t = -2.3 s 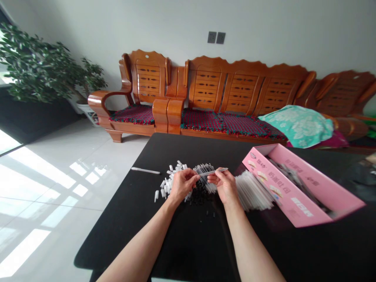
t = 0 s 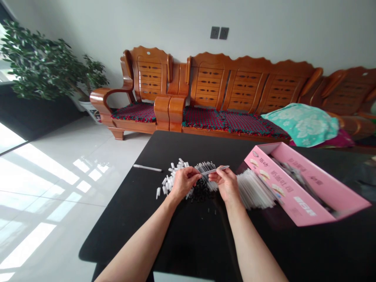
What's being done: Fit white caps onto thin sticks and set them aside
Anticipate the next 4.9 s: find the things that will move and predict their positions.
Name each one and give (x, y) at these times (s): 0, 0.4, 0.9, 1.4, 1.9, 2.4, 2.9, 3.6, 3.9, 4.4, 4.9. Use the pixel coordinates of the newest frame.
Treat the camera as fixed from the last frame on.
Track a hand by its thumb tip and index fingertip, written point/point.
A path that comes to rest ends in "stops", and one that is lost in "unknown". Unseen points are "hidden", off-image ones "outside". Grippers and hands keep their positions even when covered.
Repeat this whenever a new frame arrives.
translucent white pen stick: (213, 171) (214, 172) (217, 171) (218, 170) (216, 169) (212, 179) (203, 177) (200, 176) (199, 176) (141, 166) (145, 166)
left hand: (202, 175)/(200, 177) (201, 176)/(201, 176) (195, 179)/(196, 173) (195, 170)/(194, 167) (193, 167)/(193, 166) (193, 167)/(193, 166) (191, 165)/(192, 164) (193, 166)/(194, 167) (189, 163)/(192, 164) (133, 161)/(135, 161) (131, 165)/(132, 165)
right hand: (217, 170)/(219, 169) (218, 170)/(220, 169) (221, 169)/(222, 169) (222, 169)/(222, 168) (220, 169)/(221, 168) (213, 172)/(208, 171) (203, 177)/(198, 173) (200, 176)/(199, 183) (201, 175)/(198, 180) (218, 168)/(215, 170) (220, 167)/(217, 170)

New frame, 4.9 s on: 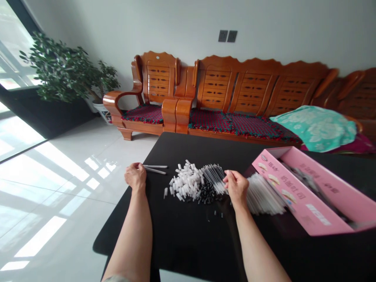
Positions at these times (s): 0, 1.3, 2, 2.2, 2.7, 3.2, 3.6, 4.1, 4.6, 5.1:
translucent white pen stick: hidden hidden (243, 175) (231, 181) (233, 179) (233, 179) (234, 178) (235, 177) (231, 170) (229, 170)
left hand: (140, 165)/(141, 164) (175, 162)/(177, 159) (201, 175)/(202, 175) (206, 176)/(209, 177) (217, 185)/(221, 185) (218, 185)/(218, 187) (218, 186)/(217, 188) (219, 182)/(219, 185) (193, 163)/(190, 163) (195, 164)/(192, 164)
right hand: (228, 170)/(225, 173) (248, 185)/(250, 185) (242, 177)/(243, 180) (234, 171)/(234, 175) (236, 171)/(236, 173) (237, 171)/(236, 173) (239, 170)/(238, 172) (239, 169)/(238, 171) (238, 171)/(239, 169) (235, 171)/(237, 169)

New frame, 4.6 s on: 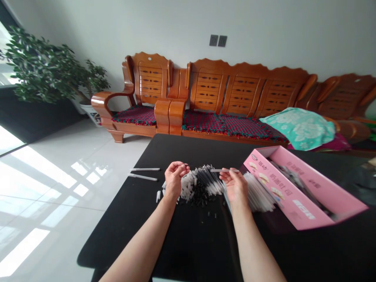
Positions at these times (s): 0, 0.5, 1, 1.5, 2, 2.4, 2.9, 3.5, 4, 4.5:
translucent white pen stick: (223, 171) (221, 170) (222, 170) (214, 172) (225, 170) (225, 170) (218, 172) (216, 173) stops
thin pen refill: (193, 168) (199, 169) (201, 169) (204, 173) hidden hidden hidden hidden hidden hidden
left hand: (185, 164)/(182, 165) (188, 166)/(185, 166) (189, 166)/(186, 166) (204, 177)/(202, 171) (203, 185)/(205, 185) (199, 193)/(202, 192) (197, 174)/(197, 175) (199, 175)/(200, 172) (201, 177)/(200, 176) (201, 177)/(200, 177)
right hand: (230, 171)/(231, 169) (227, 171)/(229, 170) (228, 171)/(230, 170) (223, 171)/(224, 170) (229, 169)/(231, 170) (230, 170)/(231, 170) (224, 171)/(224, 170) (223, 172)/(223, 170) stops

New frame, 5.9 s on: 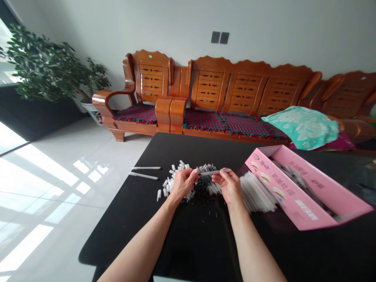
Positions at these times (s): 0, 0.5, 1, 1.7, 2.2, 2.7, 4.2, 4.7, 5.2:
translucent white pen stick: (213, 172) (213, 173) (213, 172) (213, 172) (213, 173) (213, 173) (221, 180) (219, 179) (222, 173)
small white cap: hidden hidden hidden hidden hidden hidden (187, 177) (188, 169) (195, 171)
left hand: (199, 171)/(198, 179) (198, 170)/(198, 179) (199, 171)/(199, 178) (201, 174)/(198, 177) (202, 175)/(199, 179) (202, 175)/(198, 178) (190, 177)/(190, 176) (191, 170)/(189, 169) (196, 172)/(195, 171)
right hand: (221, 171)/(222, 170) (220, 172)/(222, 170) (220, 172)/(222, 170) (220, 171)/(222, 170) (220, 172)/(221, 171) (220, 171)/(221, 171) (223, 170)/(218, 169) (219, 173)/(216, 164) (221, 171)/(217, 170)

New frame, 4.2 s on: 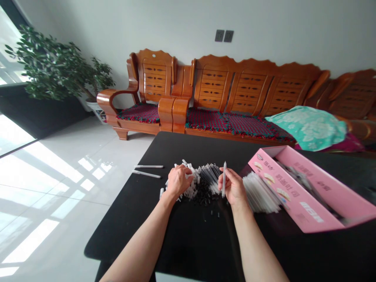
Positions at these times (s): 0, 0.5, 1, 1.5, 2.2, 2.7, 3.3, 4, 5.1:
translucent white pen stick: (224, 179) (222, 179) (225, 172) (221, 174) (218, 174) (219, 174) (217, 175) (148, 166) (152, 170)
small white cap: (189, 176) (191, 168) (198, 170) (200, 175) (205, 175) (208, 176) hidden hidden hidden
left hand: (192, 176)/(192, 175) (194, 169)/(192, 168) (199, 171)/(198, 170) (203, 175)/(202, 173) (204, 174)/(203, 178) (208, 175)/(206, 177) (209, 179)/(211, 180) (131, 162)/(136, 160) (149, 164)/(150, 163)
right hand: (226, 170)/(221, 169) (222, 173)/(219, 164) (224, 171)/(220, 169) (220, 172)/(218, 172) (218, 172)/(216, 172) (219, 172)/(217, 173) (218, 172)/(217, 174) (219, 172)/(215, 169) (238, 169)/(235, 167)

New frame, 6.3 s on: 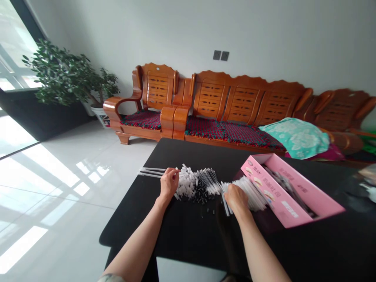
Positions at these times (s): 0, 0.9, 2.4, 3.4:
left hand: (177, 171)/(179, 172) (173, 177)/(176, 176) (176, 180)/(179, 178) (213, 183)/(216, 183)
right hand: (228, 192)/(228, 192) (229, 191)/(229, 193) (227, 198)/(227, 200) (230, 188)/(229, 195)

